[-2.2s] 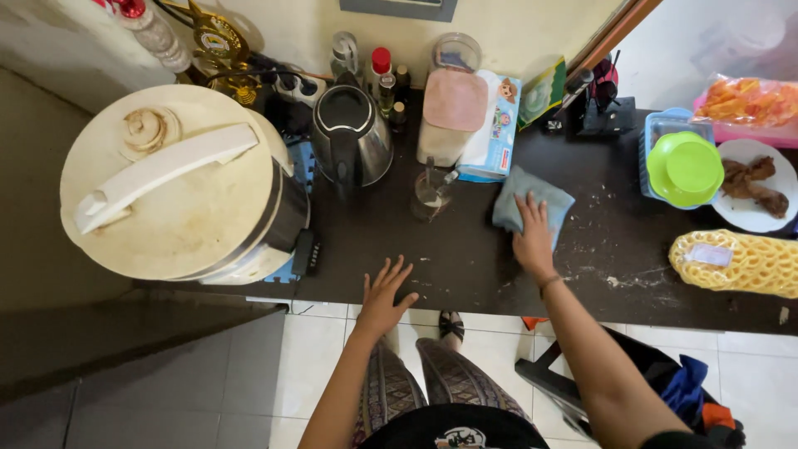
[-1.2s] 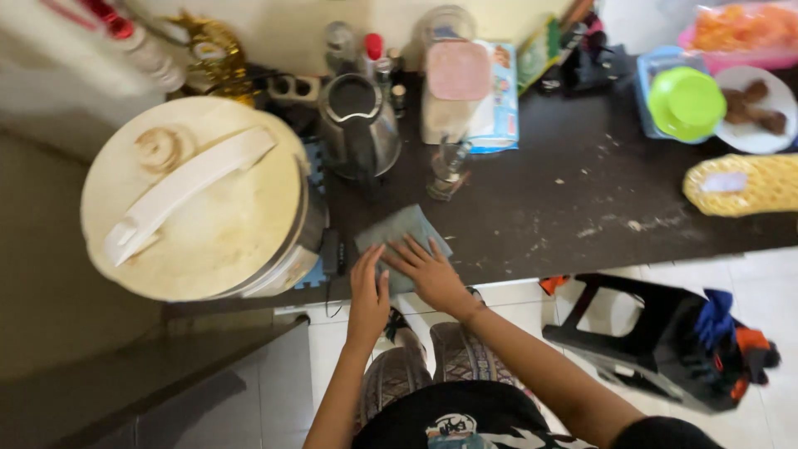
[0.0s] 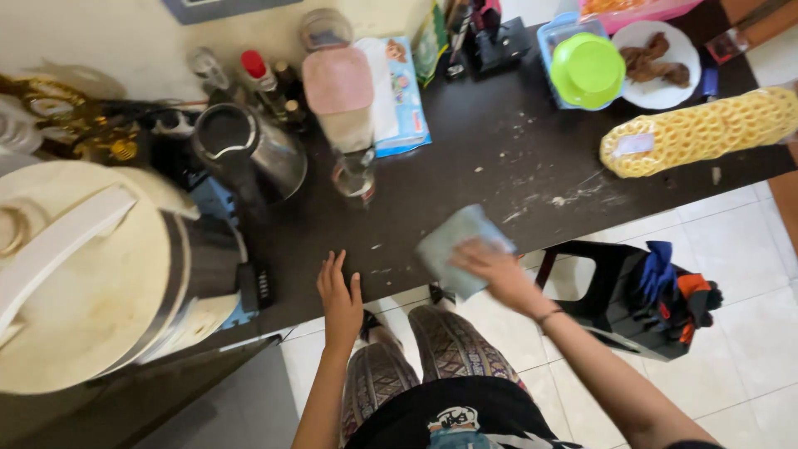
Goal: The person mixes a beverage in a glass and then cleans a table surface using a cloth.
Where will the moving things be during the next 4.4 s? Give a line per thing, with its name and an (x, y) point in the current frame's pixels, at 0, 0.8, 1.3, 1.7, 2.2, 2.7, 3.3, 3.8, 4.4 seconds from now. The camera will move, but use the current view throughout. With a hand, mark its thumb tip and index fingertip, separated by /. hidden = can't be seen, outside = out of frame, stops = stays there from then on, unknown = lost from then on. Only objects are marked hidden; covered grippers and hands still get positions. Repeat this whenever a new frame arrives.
blue-grey cleaning cloth: (465, 249) (453, 185) (494, 108) (468, 125) (451, 108) (527, 145) (446, 234) (463, 228) (299, 249)
left hand: (356, 274)/(343, 253) (392, 234)/(377, 225) (392, 234)/(376, 225) (391, 234)/(376, 224) (392, 234)/(377, 225) (392, 235)/(377, 224) (387, 245)/(375, 226) (333, 291)/(329, 272) (289, 311)/(282, 290)
right hand: (492, 272)/(448, 259) (472, 215)/(436, 190) (491, 145)/(476, 103) (474, 160)/(448, 125) (451, 145)/(427, 109) (536, 185)/(508, 145) (463, 273)/(429, 243) (470, 262)/(442, 228) (307, 277)/(277, 251)

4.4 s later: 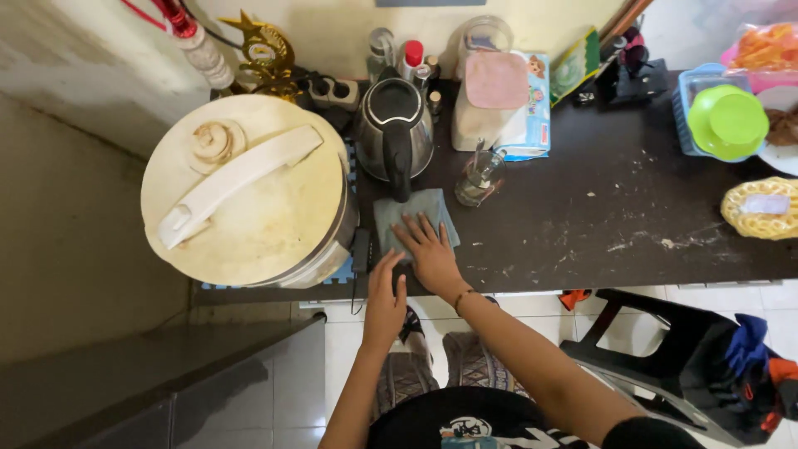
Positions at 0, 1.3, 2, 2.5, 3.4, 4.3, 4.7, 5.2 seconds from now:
blue-grey cleaning cloth: (414, 224) (518, 269) (589, 265) (645, 190) (611, 135) (639, 222) (600, 260) (513, 248)
left hand: (403, 276)/(400, 256) (440, 277)/(436, 254) (544, 254)/(529, 214) (545, 280)/(514, 221) (549, 278)/(516, 221) (543, 279)/(517, 223) (496, 274)/(496, 257) (445, 279)/(443, 257)
right hand: (413, 253)/(395, 222) (537, 300)/(502, 275) (611, 293)/(576, 262) (633, 227)/(623, 183) (599, 171)/(592, 129) (635, 259)/(620, 219) (620, 291)/(583, 267) (524, 278)/(490, 250)

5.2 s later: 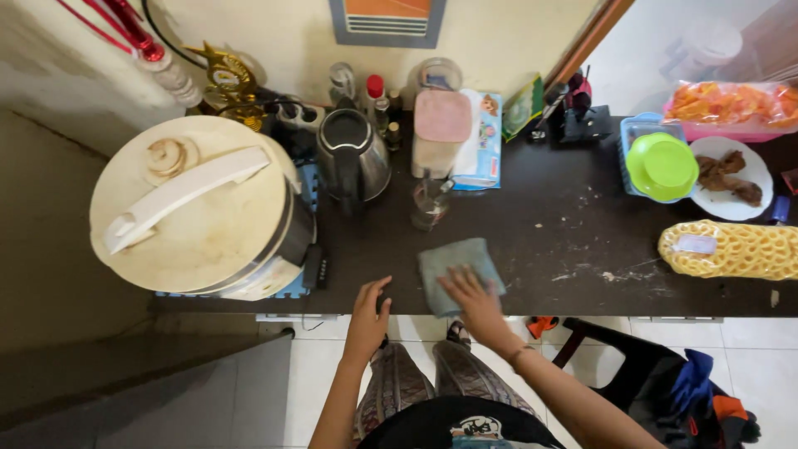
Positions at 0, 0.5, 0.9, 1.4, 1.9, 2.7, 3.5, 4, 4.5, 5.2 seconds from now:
blue-grey cleaning cloth: (460, 274) (382, 265) (391, 263) (386, 248) (385, 261) (452, 317) outside outside outside hidden
left hand: (389, 300)/(389, 279) (376, 291)/(370, 258) (402, 286)/(391, 240) (399, 261)/(382, 225) (428, 314)/(386, 253) (446, 342)/(439, 320) outside unknown
right hand: (470, 305)/(438, 275) (392, 308)/(380, 270) (486, 299)/(496, 270) (486, 294)/(494, 269) (485, 297)/(494, 269) (540, 354)/(533, 325) outside outside unknown

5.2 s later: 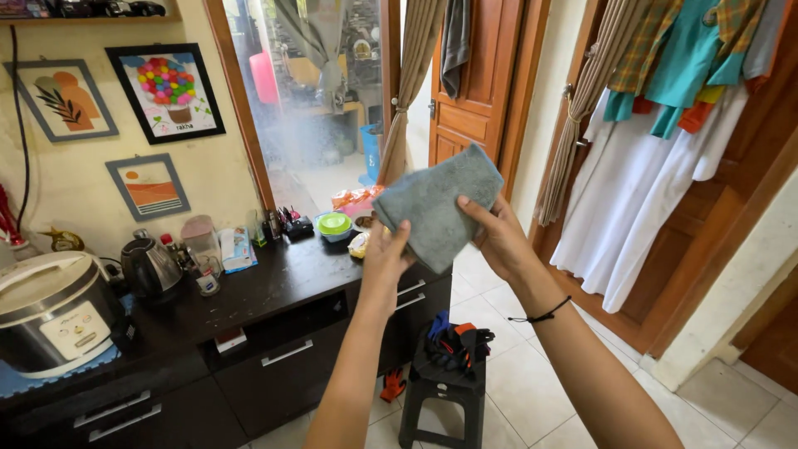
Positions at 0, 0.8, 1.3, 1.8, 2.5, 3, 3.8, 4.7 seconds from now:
blue-grey cleaning cloth: (439, 206) (391, 218) (449, 199) (445, 250) (426, 284) (427, 280) (427, 233) (404, 247)
left hand: (406, 222)/(401, 209) (384, 207)/(391, 205) (371, 247)/(342, 237) (425, 247)/(429, 244) (375, 242)/(389, 248) (396, 251)/(394, 256) (402, 226)/(386, 206) (386, 250)/(359, 212)
right hand: (465, 200)/(463, 185) (407, 211)/(398, 209) (483, 183)/(464, 182) (480, 180)/(454, 184) (440, 236)/(436, 247) (444, 251)/(436, 239) (471, 195)/(464, 196) (429, 244)/(436, 198)

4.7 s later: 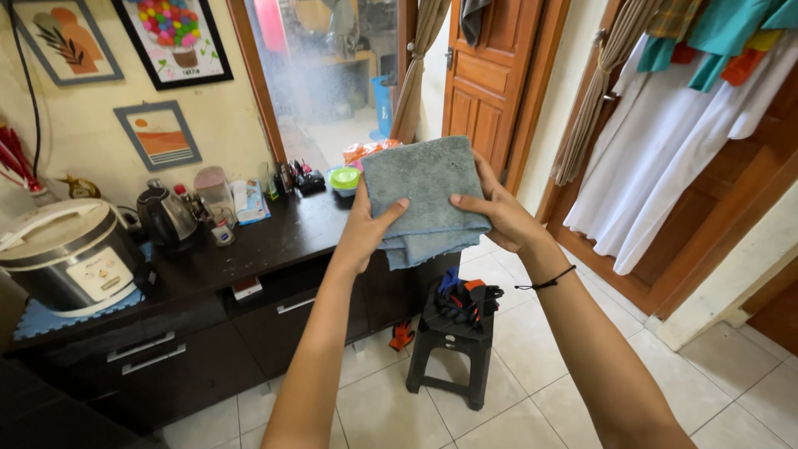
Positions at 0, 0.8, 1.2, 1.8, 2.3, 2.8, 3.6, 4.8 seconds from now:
blue-grey cleaning cloth: (425, 200) (285, 196) (244, 277) (300, 229) (315, 225) (273, 223) (280, 218) (303, 225)
left hand: (407, 202)/(378, 162) (262, 200)/(244, 184) (226, 274)/(212, 252) (201, 297)/(201, 294) (203, 271)/(195, 262) (193, 260)/(188, 253) (191, 261)/(185, 253) (219, 241)/(199, 230)
right hand: (453, 196)/(461, 147) (303, 193)/(314, 166) (261, 263)/(251, 268) (300, 222)/(300, 227) (314, 241)/(307, 221) (267, 243)/(261, 222) (274, 235)/(271, 214) (297, 245)/(289, 227)

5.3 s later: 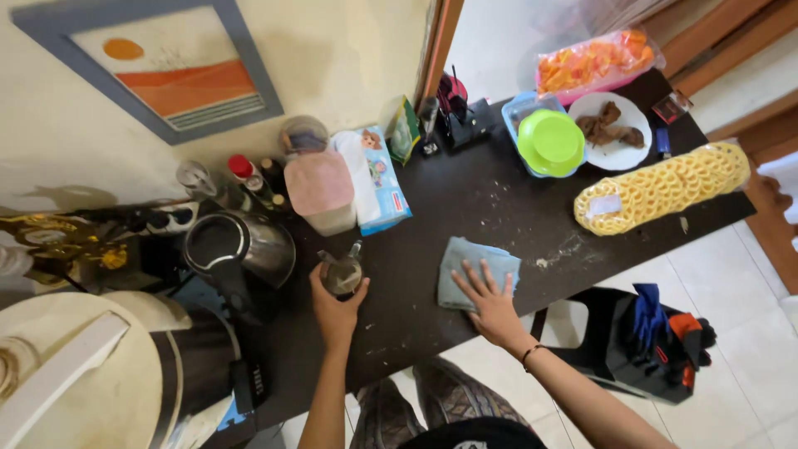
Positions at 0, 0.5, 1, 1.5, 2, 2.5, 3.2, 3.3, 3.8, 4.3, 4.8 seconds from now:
blue-grey cleaning cloth: (478, 274) (362, 294) (387, 336) (397, 325) (348, 297) (417, 307) (362, 361) (391, 344) (400, 326) (482, 282) (427, 313)
glass mug with spoon: (340, 274) (303, 377) (302, 365) (298, 381) (298, 388) (298, 375) (299, 378) (302, 376) (316, 358) (325, 361) (350, 322)
left hand: (366, 281)/(326, 265) (330, 377)/(289, 356) (325, 380)/(289, 350) (319, 401)/(277, 366) (316, 409)/(274, 373) (315, 400)/(276, 362) (317, 403)/(277, 364) (319, 401)/(279, 362) (334, 383)/(299, 343) (344, 383)/(307, 344) (374, 336)/(334, 306)
right hand: (472, 312)/(456, 272) (362, 334)/(336, 299) (399, 375)/(365, 343) (396, 356)/(372, 323) (346, 334)/(323, 301) (416, 342)/(388, 311) (374, 396)/(343, 374) (407, 379)/(372, 356) (397, 355)/(379, 320) (467, 313)/(457, 279) (449, 344)/(410, 320)

